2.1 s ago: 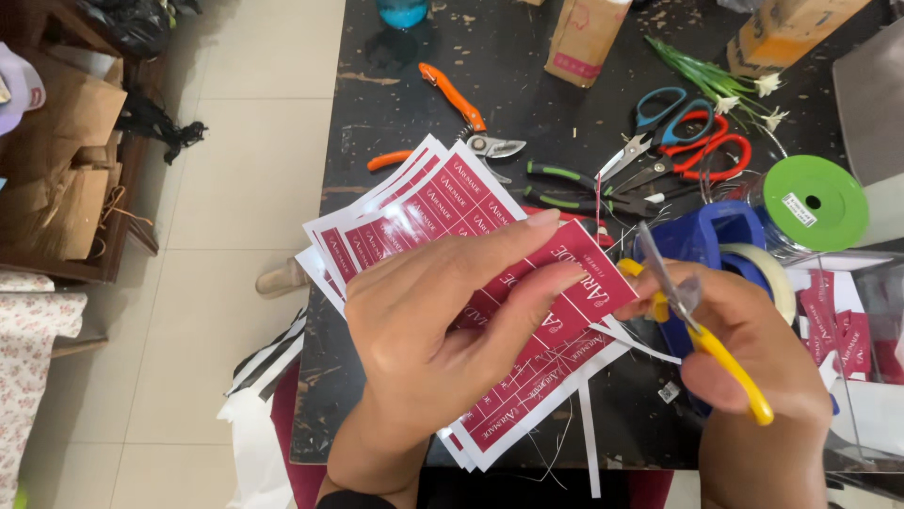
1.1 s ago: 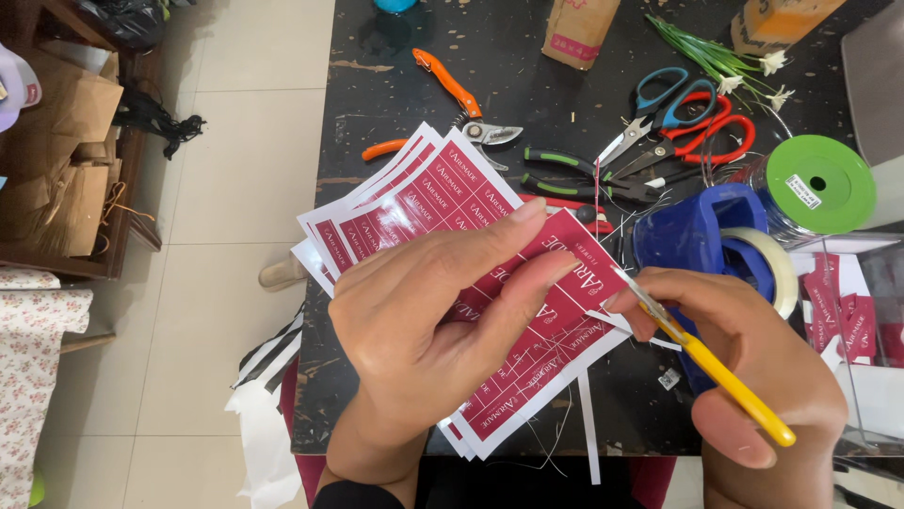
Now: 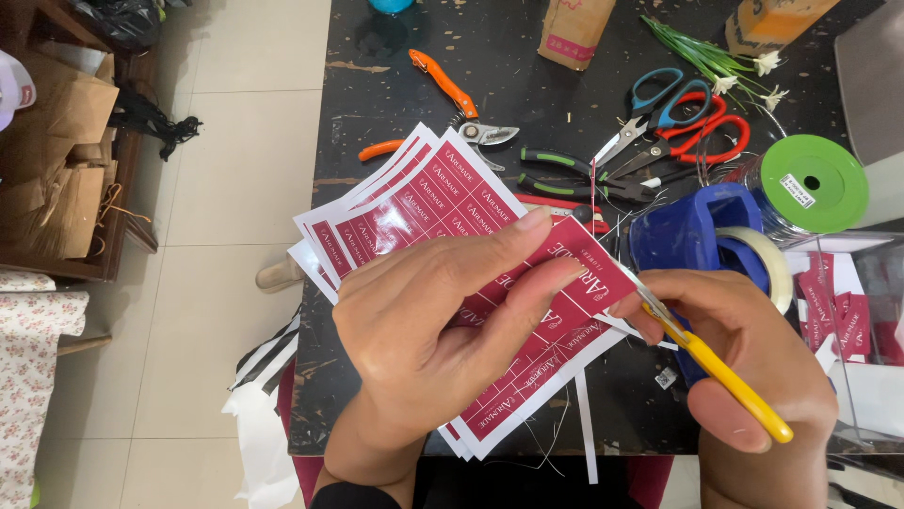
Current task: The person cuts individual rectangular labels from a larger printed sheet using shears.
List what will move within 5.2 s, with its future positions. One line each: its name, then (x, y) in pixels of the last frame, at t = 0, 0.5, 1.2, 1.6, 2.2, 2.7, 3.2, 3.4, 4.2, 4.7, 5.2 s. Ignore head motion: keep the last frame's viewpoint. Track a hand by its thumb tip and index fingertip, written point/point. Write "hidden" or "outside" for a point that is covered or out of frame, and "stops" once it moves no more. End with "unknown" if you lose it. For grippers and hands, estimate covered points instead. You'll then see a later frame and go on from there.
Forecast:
yellow-handled scissors: (686, 339) (690, 342) (688, 340) (685, 337) (693, 331) (695, 335) (721, 310) (721, 327) (700, 348) (698, 347) (703, 353)
strip of maroon printed labels: (549, 290) (553, 292) (554, 294) (553, 291) (580, 301) (588, 306) (551, 270) (540, 264) (560, 289) stops
left hand: (577, 265)/(533, 231) (580, 268)/(532, 232) (581, 270)/(533, 233) (581, 268)/(534, 225) (609, 273)/(577, 235) (625, 286)/(593, 243) (552, 248)/(558, 233) (590, 286)/(564, 222) (600, 312)/(596, 241) (600, 312)/(594, 242) (603, 316)/(599, 246)
right hand: (758, 422)/(614, 309) (747, 423)/(619, 313) (715, 410)/(619, 325) (737, 422)/(620, 316) (717, 396)/(621, 310) (717, 397)/(623, 307) (713, 388)/(660, 273) (716, 410)/(658, 295) (753, 451)/(639, 339) (786, 438)/(641, 334) (786, 442)/(638, 339)

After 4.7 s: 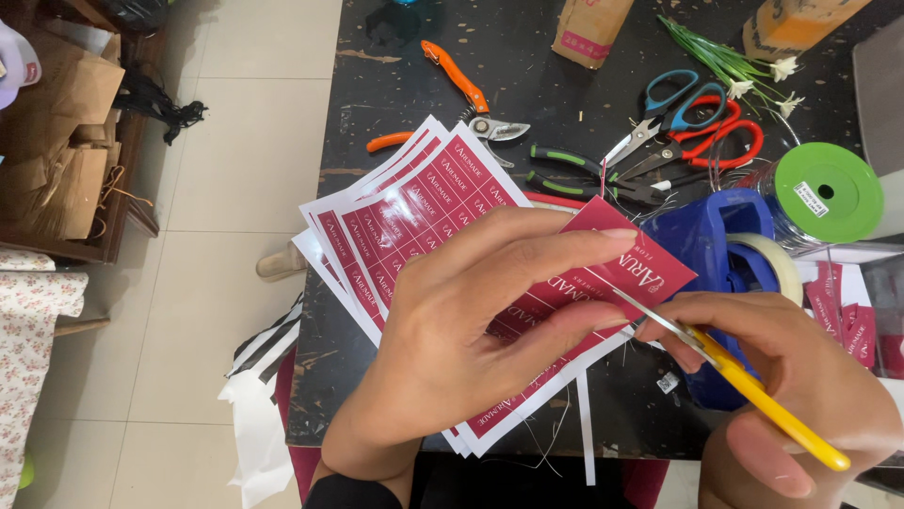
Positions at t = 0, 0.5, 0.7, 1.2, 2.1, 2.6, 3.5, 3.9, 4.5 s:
strip of maroon printed labels: (578, 287) (580, 289) (579, 290) (580, 296) (595, 303) (598, 307) (588, 329) (583, 338) (582, 345)
left hand: (620, 312)/(619, 239) (623, 316)/(625, 243) (623, 321)/(623, 244) (625, 323)/(623, 247) (603, 291)/(628, 250) (628, 305)/(655, 261) (600, 301)/(631, 262) (598, 304)/(629, 265) (603, 313)/(637, 269)
right hand: (802, 448)/(650, 337) (803, 452)/(648, 341) (792, 455)/(653, 343) (766, 435)/(657, 348) (783, 435)/(655, 338) (688, 376)/(661, 328) (706, 400)/(657, 322) (710, 409)/(654, 324) (696, 407)/(653, 323)

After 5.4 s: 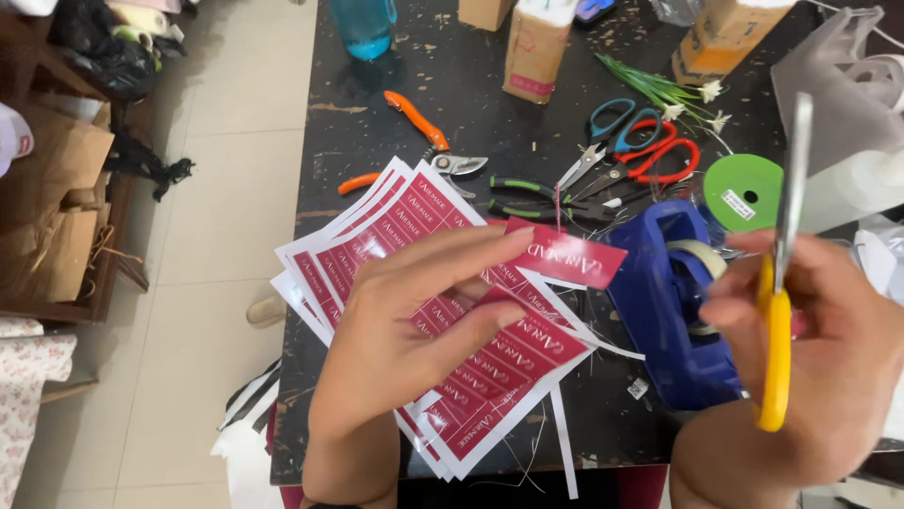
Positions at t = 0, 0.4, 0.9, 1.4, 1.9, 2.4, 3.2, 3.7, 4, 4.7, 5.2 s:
yellow-handled scissors: (775, 290) (716, 315) (692, 315) (675, 307) (644, 295) (657, 292) (634, 280) (617, 316) (618, 317) (625, 323) (623, 329)
strip of maroon printed labels: (497, 346) (530, 392) (428, 285) (419, 278) (501, 284) (546, 268) (495, 255) (470, 272) (465, 279) (473, 287) (476, 287)
single maroon label: (565, 254) (596, 304) hidden hidden hidden hidden hidden hidden hidden hidden hidden
left hand: (517, 314)/(522, 243) (557, 355)/(588, 307) (427, 246)/(451, 256) (423, 270)/(434, 251) (512, 241)/(524, 196) (546, 245)/(558, 232) (507, 221)/(495, 213) (477, 240)/(472, 239) (475, 246)/(467, 246) (482, 253)/(477, 250) (484, 257)/(477, 251)
right hand: (703, 290)/(743, 243) (640, 317)/(661, 286) (631, 305)/(647, 268) (613, 304)/(638, 263) (578, 314)/(610, 246) (602, 284)/(624, 248) (585, 311)/(601, 235) (616, 365)/(569, 285) (602, 362)/(576, 293) (630, 357)/(573, 297) (638, 381)/(572, 310)

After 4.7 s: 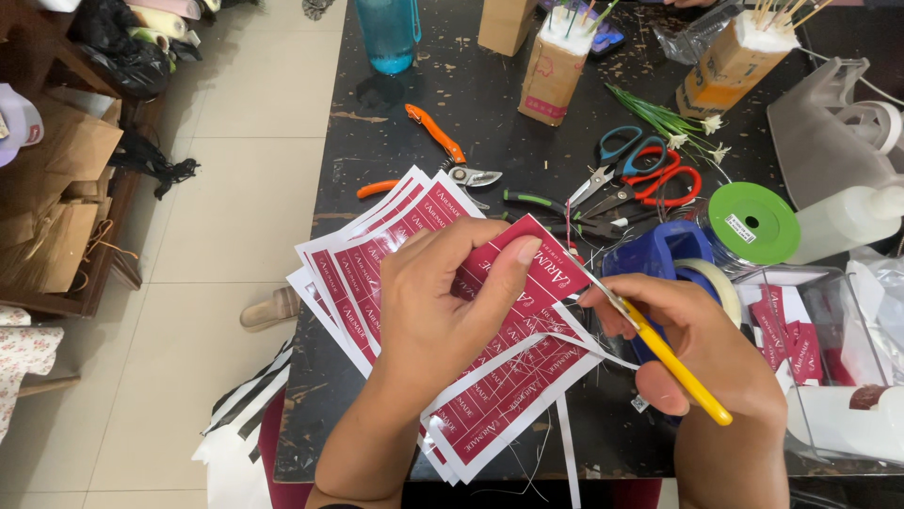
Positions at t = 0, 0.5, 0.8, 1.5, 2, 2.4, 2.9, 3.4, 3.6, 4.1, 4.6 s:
yellow-handled scissors: (643, 329) (647, 331) (649, 333) (647, 330) (648, 334) (644, 332) (644, 333) (680, 307) (701, 318) (712, 351) (712, 356)
strip of maroon printed labels: (516, 280) (518, 280) (522, 279) (533, 288) (538, 289) (545, 292) (547, 293) (514, 267) (524, 266) (542, 280) (570, 300)
left hand: (529, 247)/(519, 247) (531, 251)/(520, 247) (531, 249)/(517, 246) (554, 260)/(545, 251) (557, 263)/(555, 258) (568, 267)/(565, 259) (568, 269)/(556, 259) (528, 238)/(488, 216) (531, 245)/(533, 237) (575, 293)/(559, 251) (599, 321)/(599, 272)
right hand: (646, 364)/(594, 303) (664, 378)/(594, 314) (625, 350)/(600, 316) (668, 390)/(584, 300) (606, 327)/(599, 322) (633, 350)/(587, 307) (627, 347)/(592, 309) (673, 335)/(633, 283) (701, 369)/(656, 294) (752, 411)/(649, 317) (767, 429)/(648, 321)

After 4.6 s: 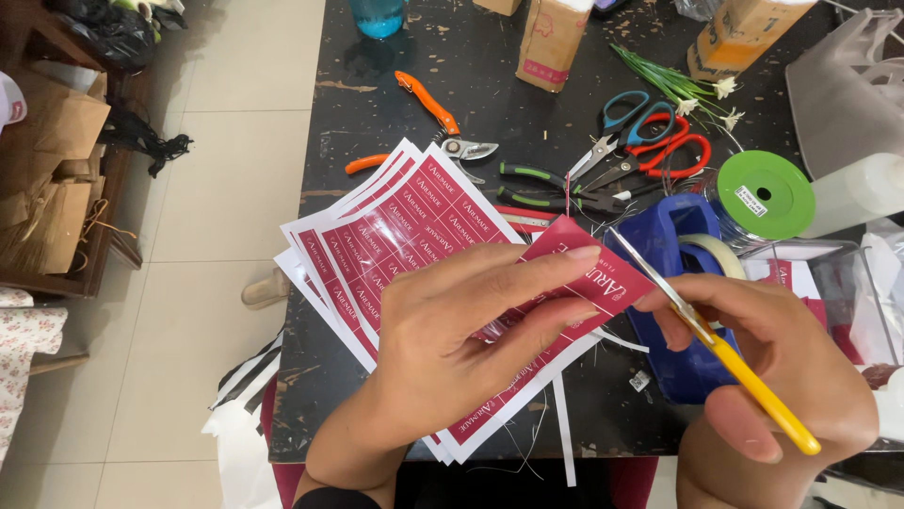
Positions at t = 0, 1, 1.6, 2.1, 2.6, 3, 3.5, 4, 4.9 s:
yellow-handled scissors: (716, 344) (722, 353) (733, 337) (700, 334) (711, 311) (700, 332) (679, 335) (683, 339) (690, 346)
strip of maroon printed labels: (558, 290) (563, 294) (562, 293) (551, 279) (503, 208) (521, 239) (544, 249) (557, 250) (566, 268)
left hand: (591, 312)/(591, 258) (597, 317)/(597, 269) (599, 319)/(602, 270) (582, 297)/(575, 243) (528, 229)/(498, 147) (548, 262)/(520, 186) (571, 279)/(557, 202) (584, 283)/(575, 205) (584, 311)/(589, 216)
right hand: (773, 426)/(649, 304) (767, 414)/(654, 326) (765, 409)/(669, 304) (693, 327)/(642, 302) (647, 396)/(676, 258) (681, 388)/(647, 289) (667, 371)/(626, 294) (655, 374)/(631, 296) (748, 432)/(626, 314)

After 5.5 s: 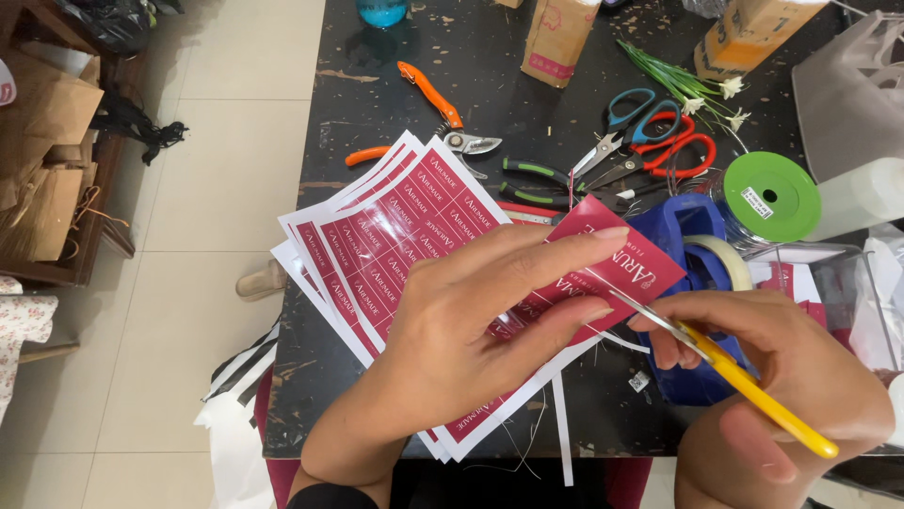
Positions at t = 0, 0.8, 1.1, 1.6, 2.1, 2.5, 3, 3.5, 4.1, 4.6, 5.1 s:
yellow-handled scissors: (703, 353) (713, 359) (711, 358) (711, 358) (709, 355) (711, 358) (713, 359) stops
left hand: (600, 307)/(614, 237) (606, 311)/(616, 243) (608, 310)/(620, 242) (611, 314)/(622, 241) (605, 308)/(619, 245) (608, 313)/(618, 245) (608, 315)/(623, 246) (609, 315)/(625, 251) stops
right hand: (791, 434)/(647, 319) (787, 454)/(651, 316) (788, 445)/(652, 317) (803, 456)/(649, 319) (801, 464)/(648, 317) (795, 450)/(652, 319) (795, 454)/(655, 318) (787, 452)/(652, 319) (776, 439)/(652, 325) (697, 373)/(652, 334) (693, 364)/(651, 332)

